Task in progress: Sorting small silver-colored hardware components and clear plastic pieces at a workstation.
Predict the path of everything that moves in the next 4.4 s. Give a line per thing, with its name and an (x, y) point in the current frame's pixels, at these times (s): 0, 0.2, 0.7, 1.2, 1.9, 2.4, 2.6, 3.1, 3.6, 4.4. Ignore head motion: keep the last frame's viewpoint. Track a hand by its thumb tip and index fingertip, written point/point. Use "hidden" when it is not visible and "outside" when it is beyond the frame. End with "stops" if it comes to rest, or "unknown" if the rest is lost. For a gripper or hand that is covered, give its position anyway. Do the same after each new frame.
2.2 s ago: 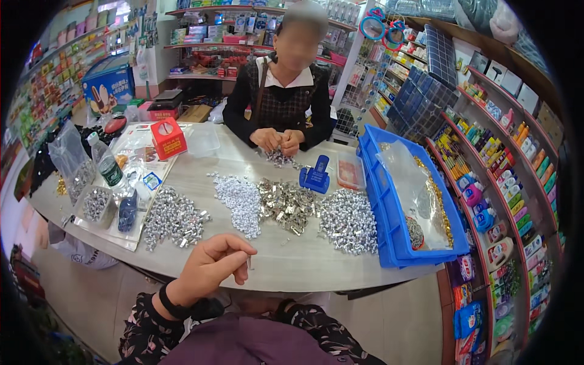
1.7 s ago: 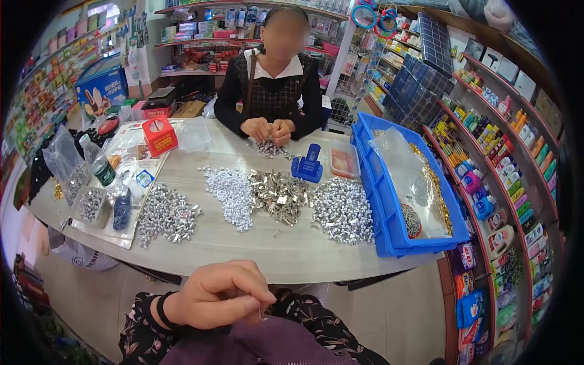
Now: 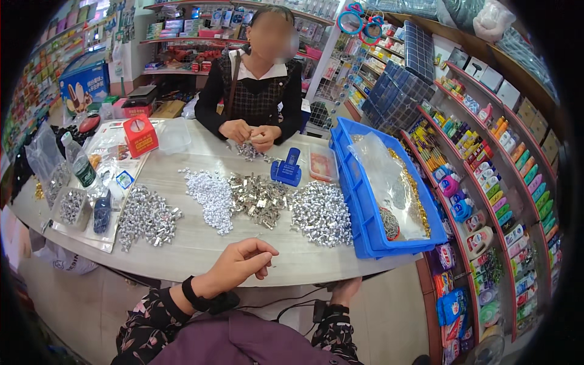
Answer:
small silver metal clip: (273, 266) (258, 255) (125, 230) (34, 189) (54, 197) (69, 202) (53, 196) (48, 222) (125, 250) hidden
left hand: (268, 256)/(274, 254) (254, 246)/(260, 244) (89, 186)/(96, 179) (26, 189)/(29, 174) (35, 182)/(40, 165) (57, 199)/(62, 185) (47, 195)/(51, 182) (39, 219)/(40, 208) (119, 240)/(121, 236) (42, 179)/(47, 170)
right hand: (358, 269)/(356, 264) (361, 279)/(357, 276) (276, 303)/(273, 295) (294, 296)/(296, 285) (299, 284)/(307, 275) (305, 329)/(306, 311) (468, 167)/(461, 145) unknown

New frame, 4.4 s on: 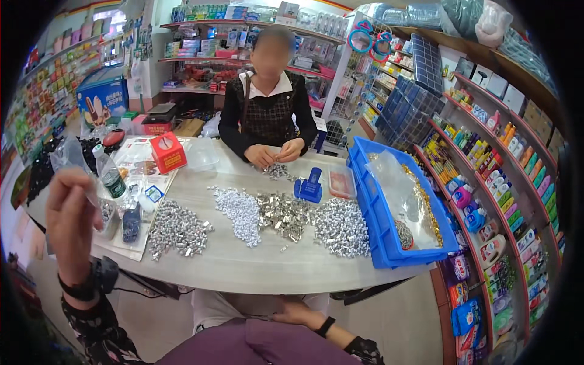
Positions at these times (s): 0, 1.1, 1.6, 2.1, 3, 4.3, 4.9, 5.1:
right hand: (270, 316)/(270, 300) (370, 317)/(368, 315) (341, 330)/(341, 323) (292, 336)/(295, 336) (262, 333)/(258, 329) (260, 328)/(266, 331) (275, 331)/(280, 338) (275, 328)/(271, 331)

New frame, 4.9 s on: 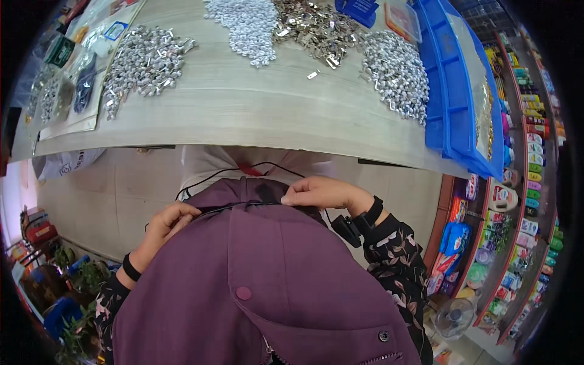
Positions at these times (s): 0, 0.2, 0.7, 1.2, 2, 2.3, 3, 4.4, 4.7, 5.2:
left hand: (189, 217)/(195, 216) (191, 216)/(196, 216) (192, 215)/(197, 214) (191, 216)/(198, 215) (192, 213)/(199, 212) (195, 213)/(202, 210) (205, 206)/(210, 203) (191, 233)/(192, 229) (191, 233)/(195, 226) (184, 230)/(189, 224)
right hand: (284, 200)/(289, 208) (284, 197)/(278, 199) (282, 191)/(274, 185) (295, 152)/(293, 150) (283, 203)/(278, 190) (279, 210)/(273, 196) (301, 200)/(292, 190) (192, 218)/(189, 216) (189, 208)/(189, 201) (188, 212)/(185, 204)

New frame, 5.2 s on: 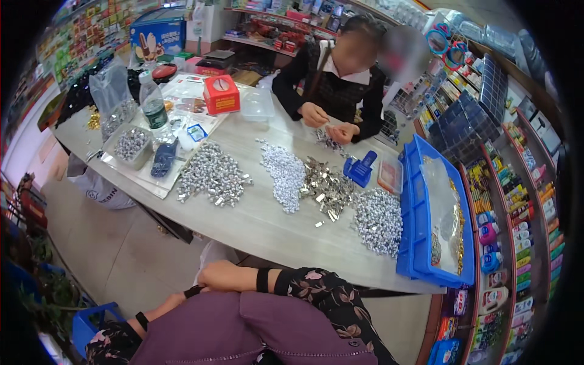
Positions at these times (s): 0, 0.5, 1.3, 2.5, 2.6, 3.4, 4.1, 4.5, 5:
left hand: (197, 305)/(202, 302) (200, 305)/(203, 305) (202, 312)/(206, 306) (192, 312)/(190, 314) (192, 312)/(190, 313) (197, 317)/(199, 313) (202, 307)/(205, 303) (203, 305)/(203, 301) (201, 308)/(199, 304)
right hand: (207, 293)/(206, 287) (210, 293)/(209, 289) (257, 244)/(254, 242) (283, 267)/(273, 263) (273, 268)/(264, 265) (209, 310)/(205, 309) (209, 297)/(207, 293) (206, 297)/(207, 295) (207, 304)/(207, 302)

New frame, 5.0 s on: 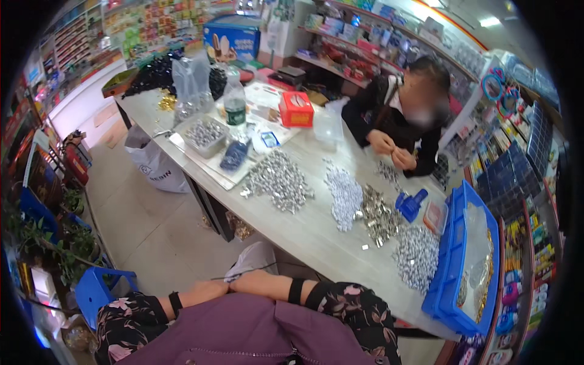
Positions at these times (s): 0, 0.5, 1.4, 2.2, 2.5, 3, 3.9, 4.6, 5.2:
small silver metal clip: hidden hidden (307, 228) (316, 234) (331, 241) hidden hidden hidden hidden
small silver metal clip: (365, 246) (365, 246) (366, 248) (365, 248) (350, 248) (350, 249) (381, 259) (373, 272) (352, 257)
left hand: (229, 297)/(227, 293) (217, 304)/(220, 305) (306, 223)/(317, 220) (318, 226)/(320, 229) (331, 234)/(331, 235) (349, 250)/(348, 250) (372, 241)/(373, 237) (362, 234)/(366, 228) (344, 230)/(344, 225)
right hand: (236, 294)/(237, 293) (260, 294)/(254, 286) (365, 255)/(370, 248) (364, 253)/(365, 254) (354, 254)/(355, 251) (351, 255)/(352, 252) (383, 266)/(384, 265) (376, 277)/(378, 272) (354, 264)/(354, 259)

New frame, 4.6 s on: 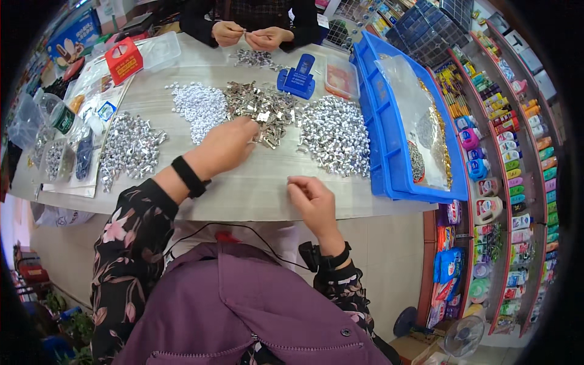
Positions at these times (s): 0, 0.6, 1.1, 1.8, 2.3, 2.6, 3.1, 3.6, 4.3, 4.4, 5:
small silver metal clip: (289, 182) (249, 181) (253, 182) (240, 187) (236, 192) (237, 190) (237, 184) (306, 147) hidden hidden hidden
small white plastic piece: hidden (227, 130) (231, 150) (238, 185) (234, 190) (235, 188) (237, 182) (306, 147) hidden hidden hidden
small white plastic piece: hidden hidden hidden hidden hidden hidden hidden hidden (224, 150) (224, 150) (229, 170)
small silver metal clip: hidden hidden hidden hidden hidden hidden hidden hidden (269, 143) (270, 143) (236, 179)
left hand: (251, 145)/(252, 136) (226, 153)/(224, 147) (232, 163)/(232, 164) (233, 185)/(237, 181) (226, 183)/(231, 186) (229, 184)/(233, 186) (231, 176)/(234, 177) (221, 161)/(221, 154) (221, 155)/(219, 152) (224, 154)/(223, 152) (222, 166)/(227, 166)
right hand: (297, 186)/(297, 179) (257, 188)/(253, 181) (259, 191)/(258, 184) (244, 196)/(244, 191) (241, 197)/(241, 192) (241, 197)/(240, 192) (242, 189)/(242, 185) (301, 152)/(304, 148) (269, 144)/(273, 141) (272, 144)/(275, 140) (243, 176)/(242, 169)

